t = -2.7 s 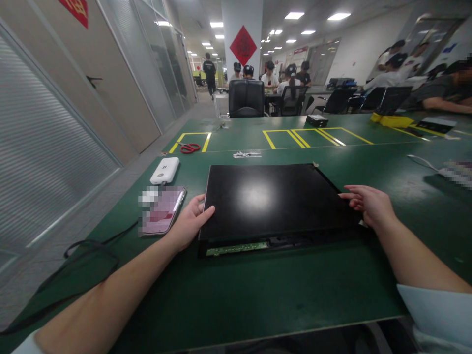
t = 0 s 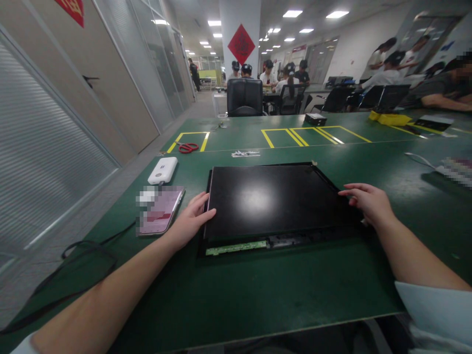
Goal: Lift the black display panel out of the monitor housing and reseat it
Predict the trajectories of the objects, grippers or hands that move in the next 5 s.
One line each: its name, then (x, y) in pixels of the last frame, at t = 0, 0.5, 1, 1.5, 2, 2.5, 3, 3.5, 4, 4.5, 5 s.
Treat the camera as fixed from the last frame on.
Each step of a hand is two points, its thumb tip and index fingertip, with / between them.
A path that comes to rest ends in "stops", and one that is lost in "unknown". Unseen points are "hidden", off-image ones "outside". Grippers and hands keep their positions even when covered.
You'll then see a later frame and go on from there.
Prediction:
left hand: (217, 210)/(215, 195) (216, 211)/(216, 197) (215, 213)/(215, 200) (215, 215)/(213, 202) (214, 215)/(215, 202) (215, 216)/(214, 203) (214, 216)/(213, 203) (218, 221)/(216, 198) (217, 233)/(222, 214) (209, 241)/(221, 228) (209, 240)/(220, 232)
right hand: (345, 193)/(345, 188) (338, 197)/(336, 191) (338, 197)/(334, 193) stops

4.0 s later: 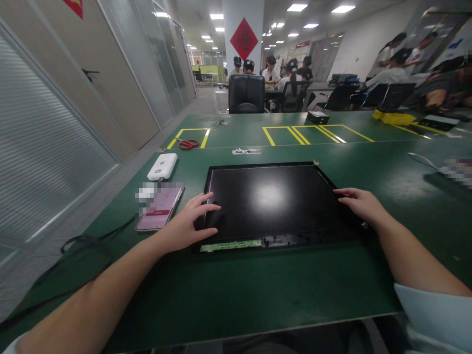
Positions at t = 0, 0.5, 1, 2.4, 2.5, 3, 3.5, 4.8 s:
left hand: (216, 230)/(222, 211) (208, 238)/(220, 225) (208, 237)/(219, 229) (209, 213)/(210, 221) (207, 208)/(204, 219) (210, 210)/(205, 198) (205, 208)/(211, 201) (207, 203)/(201, 189)

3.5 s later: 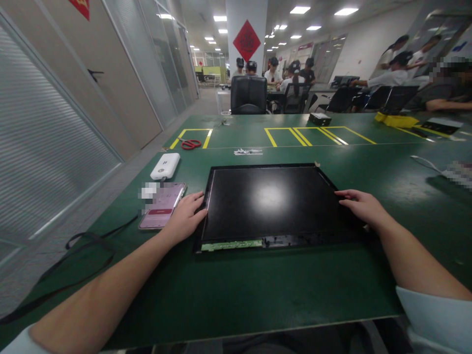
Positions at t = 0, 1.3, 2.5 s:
left hand: (207, 208)/(213, 201) (209, 202)/(203, 189) (208, 205)/(214, 183)

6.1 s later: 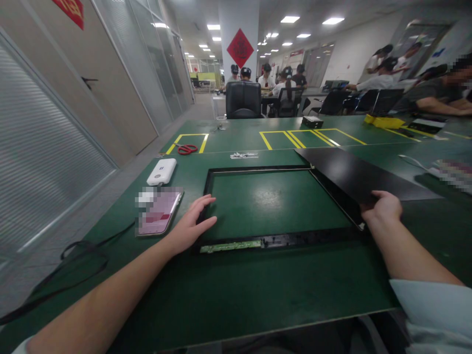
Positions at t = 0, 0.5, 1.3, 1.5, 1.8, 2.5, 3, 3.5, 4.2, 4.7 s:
black display panel: (361, 175) (355, 173) (338, 171) (322, 170) (312, 172) (291, 179) (280, 192) (275, 194) (266, 195) (267, 199)
left hand: (214, 217)/(215, 200) (219, 224)/(220, 205) (220, 227)/(221, 208) (219, 227)/(219, 203) (217, 222)/(209, 193) (194, 198)/(196, 190) (201, 205)/(206, 196) (205, 211)/(205, 198) (204, 212)/(208, 191) (210, 214)/(213, 195)
right hand: (369, 193)/(378, 190) (356, 190)/(361, 187) (355, 187)/(367, 188) (349, 188)/(354, 182) (350, 189)/(352, 179) (358, 192)/(353, 182) (353, 194)/(347, 184) unknown

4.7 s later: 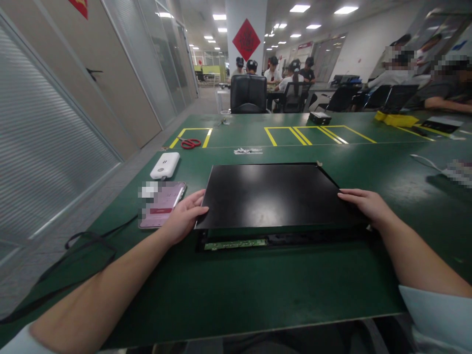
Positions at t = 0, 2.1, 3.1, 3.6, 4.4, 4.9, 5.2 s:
left hand: (213, 209)/(216, 190) (201, 194)/(211, 181) (209, 199)/(214, 179) (212, 202)/(219, 183) (211, 203)/(222, 188) stops

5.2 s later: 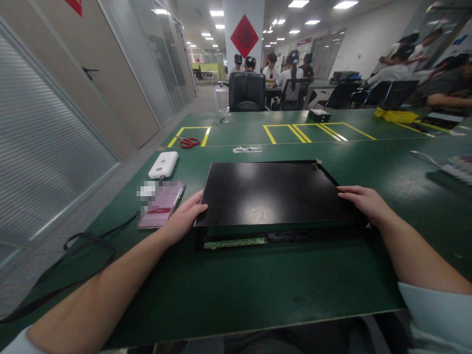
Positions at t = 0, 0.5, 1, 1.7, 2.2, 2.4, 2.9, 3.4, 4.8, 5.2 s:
left hand: (210, 204)/(217, 187) (211, 203)/(218, 188) (210, 204)/(218, 189) (212, 203)/(218, 189) (215, 203)/(218, 189) (216, 203)/(218, 189) (217, 206)/(219, 188) (220, 209)/(223, 192) (218, 210)/(221, 196) (218, 212)/(219, 198)

